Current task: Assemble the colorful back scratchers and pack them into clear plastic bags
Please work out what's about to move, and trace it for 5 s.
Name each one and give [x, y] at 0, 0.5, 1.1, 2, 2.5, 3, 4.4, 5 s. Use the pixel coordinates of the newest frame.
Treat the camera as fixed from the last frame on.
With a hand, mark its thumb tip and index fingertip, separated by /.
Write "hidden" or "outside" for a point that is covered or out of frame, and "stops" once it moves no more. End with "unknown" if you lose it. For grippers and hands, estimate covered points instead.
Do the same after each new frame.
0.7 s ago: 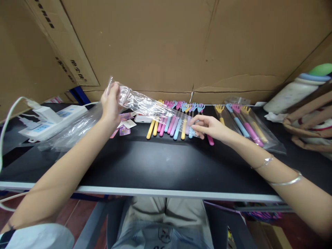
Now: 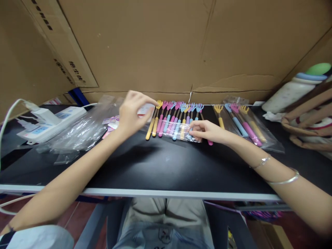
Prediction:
clear plastic bag: [160, 125] [164, 132] [158, 131] [155, 135] [156, 133] [155, 132] [154, 129] [155, 129]
pink back scratcher: [207, 131] [207, 131] [207, 131] hidden hidden [206, 128] [220, 110] [219, 122]
left hand: [154, 108]/[157, 107] [171, 138]/[177, 125] [174, 138]/[175, 121] [177, 141]/[176, 125] [176, 138]/[175, 125] [173, 135]/[173, 124] stops
right hand: [188, 134]/[189, 133] [187, 134]/[185, 132] [189, 126]/[190, 127] [190, 128]/[186, 132] [190, 126]/[186, 129] [204, 120]/[203, 120] [225, 116]/[224, 110] [234, 116]/[231, 112]

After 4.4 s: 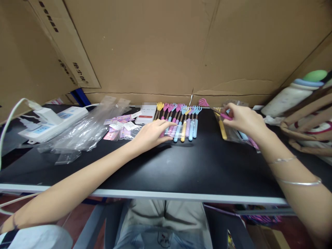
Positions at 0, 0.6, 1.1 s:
pink back scratcher: [220, 113] [219, 125] [220, 129]
right hand: [225, 119]/[224, 114] [234, 119]/[231, 116] [235, 118]/[234, 116]

